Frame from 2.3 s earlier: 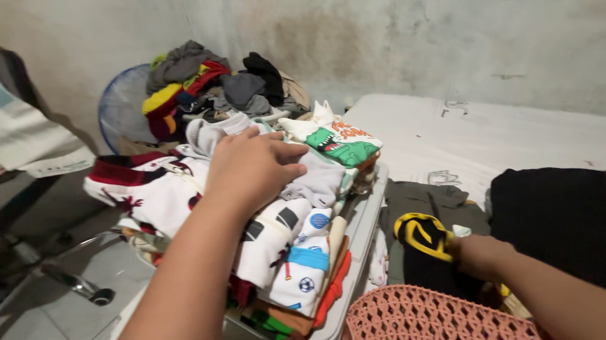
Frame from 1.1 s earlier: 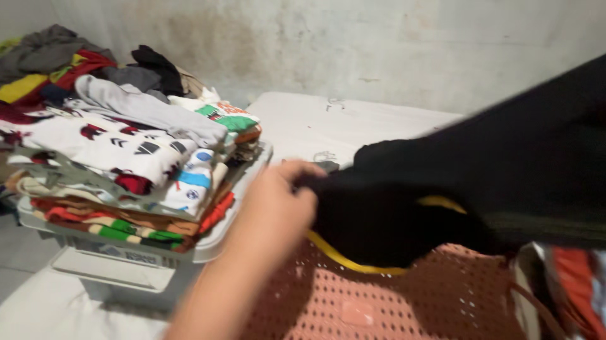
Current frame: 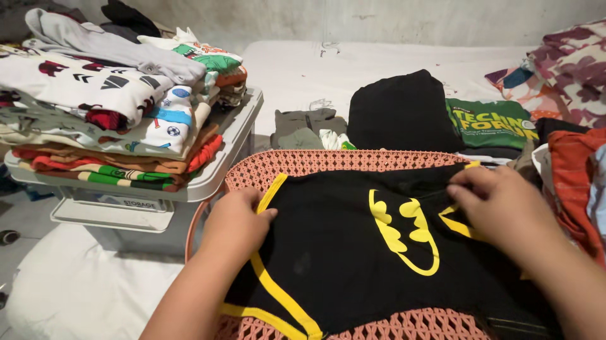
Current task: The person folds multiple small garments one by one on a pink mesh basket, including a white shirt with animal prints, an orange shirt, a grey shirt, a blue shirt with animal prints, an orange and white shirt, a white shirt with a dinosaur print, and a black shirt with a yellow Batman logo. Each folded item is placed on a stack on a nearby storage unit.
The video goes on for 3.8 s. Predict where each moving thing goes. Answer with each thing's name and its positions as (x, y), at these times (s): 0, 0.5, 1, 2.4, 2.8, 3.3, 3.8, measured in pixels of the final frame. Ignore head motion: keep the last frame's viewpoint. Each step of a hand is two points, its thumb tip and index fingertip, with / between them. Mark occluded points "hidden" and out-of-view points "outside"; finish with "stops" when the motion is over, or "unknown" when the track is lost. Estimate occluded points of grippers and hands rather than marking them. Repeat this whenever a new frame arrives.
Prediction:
black Batman onesie with yellow trim: (369, 247) (348, 246) (431, 188) (386, 115) (381, 176) (376, 200) (375, 205)
left hand: (275, 212)/(263, 205) (330, 186)/(331, 176) (378, 233)/(373, 213) (226, 64)/(218, 47) (218, 219)/(246, 194) (275, 194)/(273, 194) (277, 207)/(261, 225)
right hand: (452, 195)/(457, 180) (357, 217)/(362, 149) (462, 69)/(462, 74) (472, 34)/(475, 27) (493, 179)/(496, 165) (475, 210)/(478, 204) (476, 224)/(488, 221)

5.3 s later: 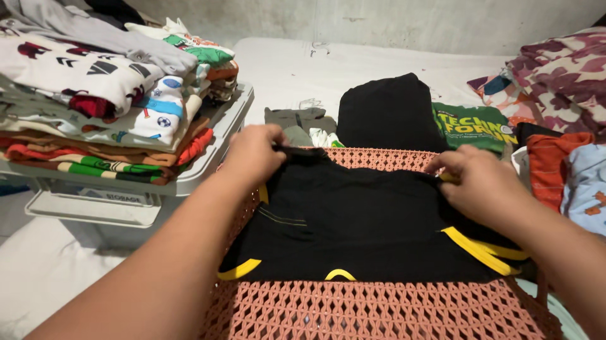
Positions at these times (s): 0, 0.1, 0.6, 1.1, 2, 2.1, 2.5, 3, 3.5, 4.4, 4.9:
black Batman onesie with yellow trim: (365, 222) (362, 224) (364, 239) (372, 243) (382, 241) (386, 239) (321, 238) (284, 239) (307, 239) (334, 238) (332, 237)
left hand: (283, 157)/(282, 143) (273, 157)/(274, 144) (310, 195)/(294, 195) (340, 229)/(334, 192) (337, 231)/(331, 192) (337, 229)/(330, 191) (281, 187)/(288, 207) (245, 222)/(235, 230) (328, 228)/(327, 202) (325, 208)/(337, 242) (322, 216)/(335, 212)
right hand: (445, 186)/(432, 170) (450, 187)/(445, 174) (433, 212)/(423, 190) (399, 235)/(395, 196) (522, 236)/(523, 258) (522, 221)/(531, 234) (345, 186)/(363, 189) (308, 242)/(301, 225) (355, 237)/(350, 199) (372, 215)/(372, 212) (373, 325)/(351, 299)

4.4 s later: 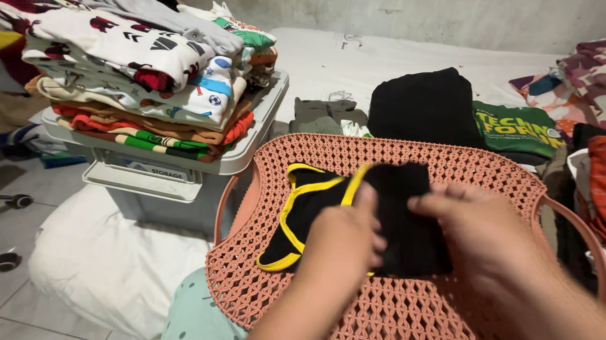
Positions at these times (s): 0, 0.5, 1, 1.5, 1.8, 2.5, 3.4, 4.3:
black Batman onesie with yellow trim: (379, 219) (378, 217) (390, 215) (293, 51) outside outside stops
olive green garment: (317, 127) (317, 127) (317, 127) (317, 127) (317, 127) (317, 127) (340, 131) (437, 159)
left hand: (373, 189)/(380, 224) (371, 196)/(381, 195) (374, 213)/(389, 188) (265, 23)/(288, 18) outside (300, 48)/(300, 34) (333, 120)/(326, 120) (435, 145)/(450, 133)
right hand: (416, 202)/(415, 200) (414, 305)/(393, 278) (439, 231)/(442, 234) (370, 73)/(354, 79) outside (337, 72)/(339, 79) (351, 133)/(347, 143) (509, 148)/(467, 141)

